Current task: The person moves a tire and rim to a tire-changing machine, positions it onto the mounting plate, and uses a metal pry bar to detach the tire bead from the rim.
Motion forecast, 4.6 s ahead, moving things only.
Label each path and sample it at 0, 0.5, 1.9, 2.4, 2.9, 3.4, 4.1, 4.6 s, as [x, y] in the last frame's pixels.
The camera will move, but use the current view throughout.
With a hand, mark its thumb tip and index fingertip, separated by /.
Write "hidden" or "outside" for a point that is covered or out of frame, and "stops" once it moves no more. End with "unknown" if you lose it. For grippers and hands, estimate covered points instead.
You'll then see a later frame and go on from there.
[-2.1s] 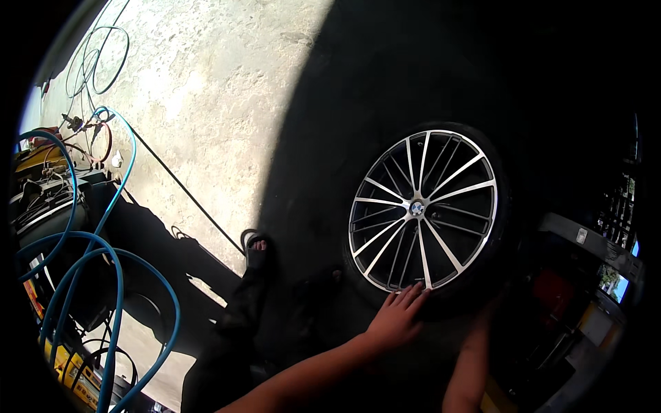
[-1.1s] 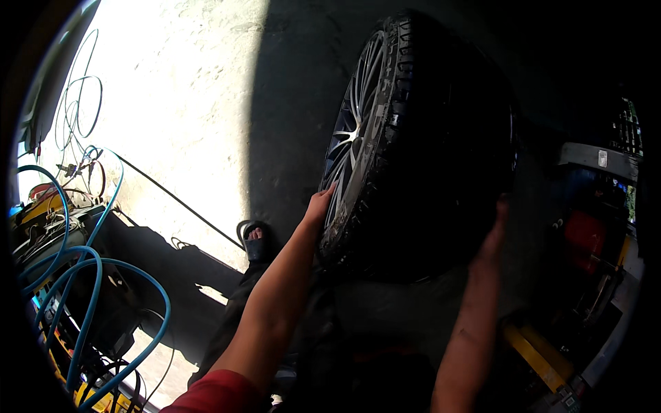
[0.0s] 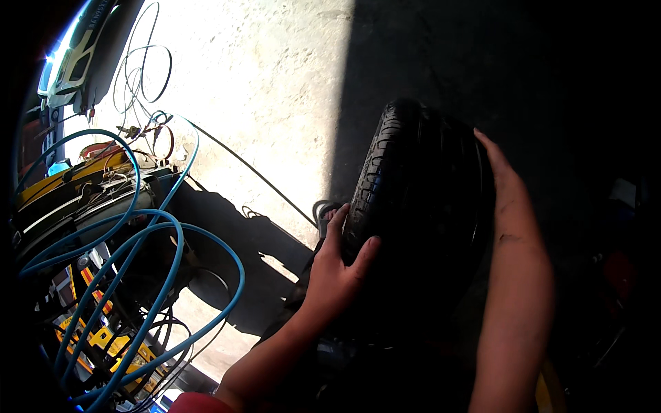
black tire on multi-spoke alloy rim: [415, 212] [417, 245] [325, 335] [293, 362] [281, 349] [268, 358] [232, 357] [216, 348]
left hand: [374, 242]/[344, 212] [385, 247]/[356, 207] [270, 353]/[282, 316] [254, 374]/[265, 343] [251, 340]/[262, 318] [238, 353]/[248, 332] [213, 370]/[219, 350] [221, 372]/[223, 360]
right hand: [473, 126]/[457, 141] [478, 266]/[470, 251] [310, 364]/[331, 347] [276, 377]/[288, 365] [275, 367]/[288, 357] [269, 373]/[284, 363] [248, 379]/[252, 366] [146, 334]/[142, 330]

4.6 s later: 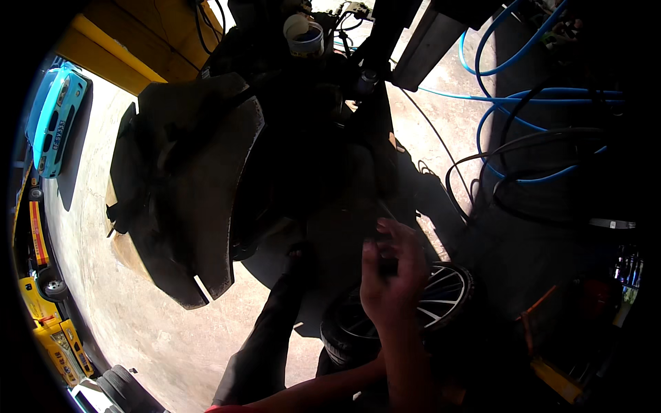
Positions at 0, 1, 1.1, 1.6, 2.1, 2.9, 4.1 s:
black tire on multi-spoke alloy rim: [408, 315] [404, 315] [410, 320] [438, 338] [436, 338] [434, 338] [387, 316]
paintbrush with pale bristles: hidden [408, 128] [477, 224] [466, 355] [495, 347] [480, 353] [333, 106]
left hand: [425, 354]/[421, 333] [451, 343]/[439, 320] [449, 339]/[440, 319] [437, 317]/[440, 312] unknown
right hand: [369, 251]/[382, 230] [439, 157]/[440, 143] [498, 266]/[506, 249] [470, 377]/[476, 370] [489, 367]/[497, 361] [473, 378]/[481, 370] [340, 106]/[345, 98]

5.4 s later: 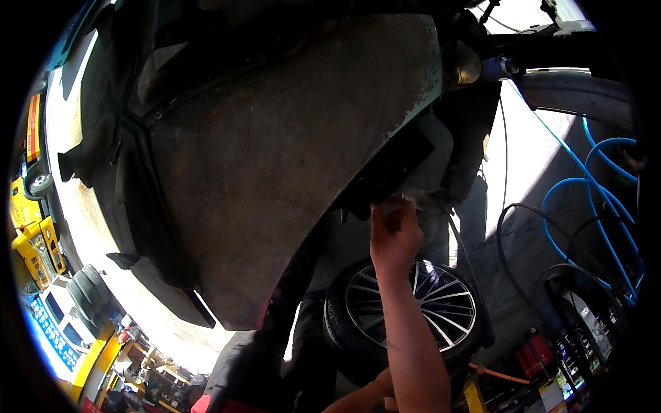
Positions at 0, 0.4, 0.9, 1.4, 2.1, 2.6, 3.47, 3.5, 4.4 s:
black tire on multi-spoke alloy rim: [409, 320] [410, 320] [403, 320] hidden hidden hidden hidden hidden [393, 332]
right hand: [376, 207]/[387, 201] [362, 197]/[375, 180] [376, 164]/[378, 144] [352, 163]/[356, 165] [348, 204]/[350, 206] [338, 204]/[338, 207] [354, 149]/[359, 148] [351, 147]/[354, 146] [412, 252]/[412, 252]

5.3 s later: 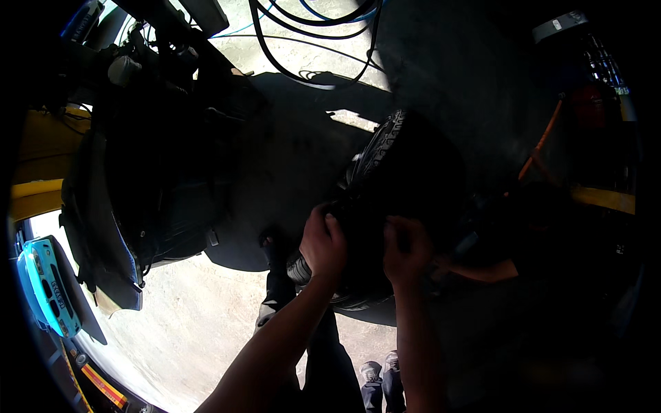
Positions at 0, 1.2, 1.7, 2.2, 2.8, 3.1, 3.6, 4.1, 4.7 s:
black tire on multi-spoke alloy rim: [380, 206] [383, 197] [377, 198] [369, 204] [364, 203] [357, 202] [371, 206] [383, 200] [392, 189]
left hand: [327, 216]/[328, 206] [329, 212]/[328, 204] [332, 215]/[332, 208] [340, 216]/[338, 206] [353, 204]/[345, 196] [398, 153]/[390, 155] [385, 154]/[377, 155] [374, 162]/[370, 164] [356, 155]/[360, 170]
right hand: [389, 223]/[391, 218] [388, 215]/[391, 210] [388, 207]/[391, 206] [394, 204]/[396, 204] [391, 197]/[395, 199] [395, 203]/[403, 200] [383, 213]/[391, 209] [381, 208]/[390, 207] [378, 213]/[391, 213]

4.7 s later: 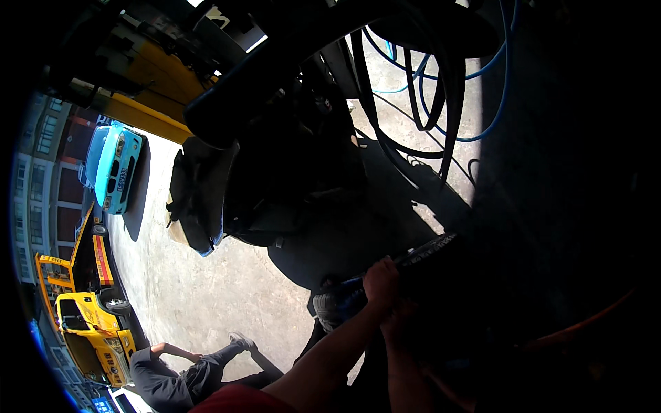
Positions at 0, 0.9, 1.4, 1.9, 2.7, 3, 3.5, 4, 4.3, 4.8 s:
left hand: [389, 258]/[388, 267] [385, 260]/[385, 269] [383, 263]/[381, 268] [380, 259]/[377, 267] [374, 256]/[373, 268] [373, 256]/[371, 267] [371, 263]/[373, 269] [357, 296]/[358, 272] [359, 297]/[360, 273] [361, 292]/[362, 273]
right hand: [378, 300]/[387, 305] [378, 301]/[387, 307] [377, 301]/[385, 309] [409, 304]/[427, 291] [405, 304]/[424, 291] [404, 305]/[423, 292] [401, 305]/[421, 292] [394, 307]/[414, 294] stops

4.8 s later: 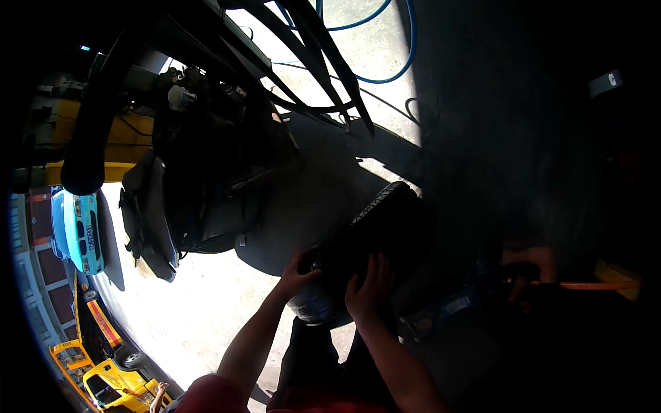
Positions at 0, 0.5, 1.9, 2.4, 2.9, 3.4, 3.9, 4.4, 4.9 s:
black tire on multi-spoke alloy rim: [362, 253] [353, 275] [313, 272] [277, 240] [275, 244] [272, 245] [278, 242] stops
left hand: [319, 268]/[316, 248] [302, 294]/[299, 280] [262, 303]/[253, 296] [220, 263]/[216, 257] [221, 262]/[218, 255] [217, 262]/[213, 254] [304, 364]/[300, 367] [313, 382]/[311, 384] [323, 284]/[328, 281]
right hand: [358, 276]/[374, 255] [394, 260]/[406, 240] [248, 290]/[235, 271] [222, 241]/[220, 222] [220, 210]/[216, 203] [207, 203]/[209, 194] [368, 353]/[378, 353] [348, 346]/[360, 346] [321, 287]/[324, 283]

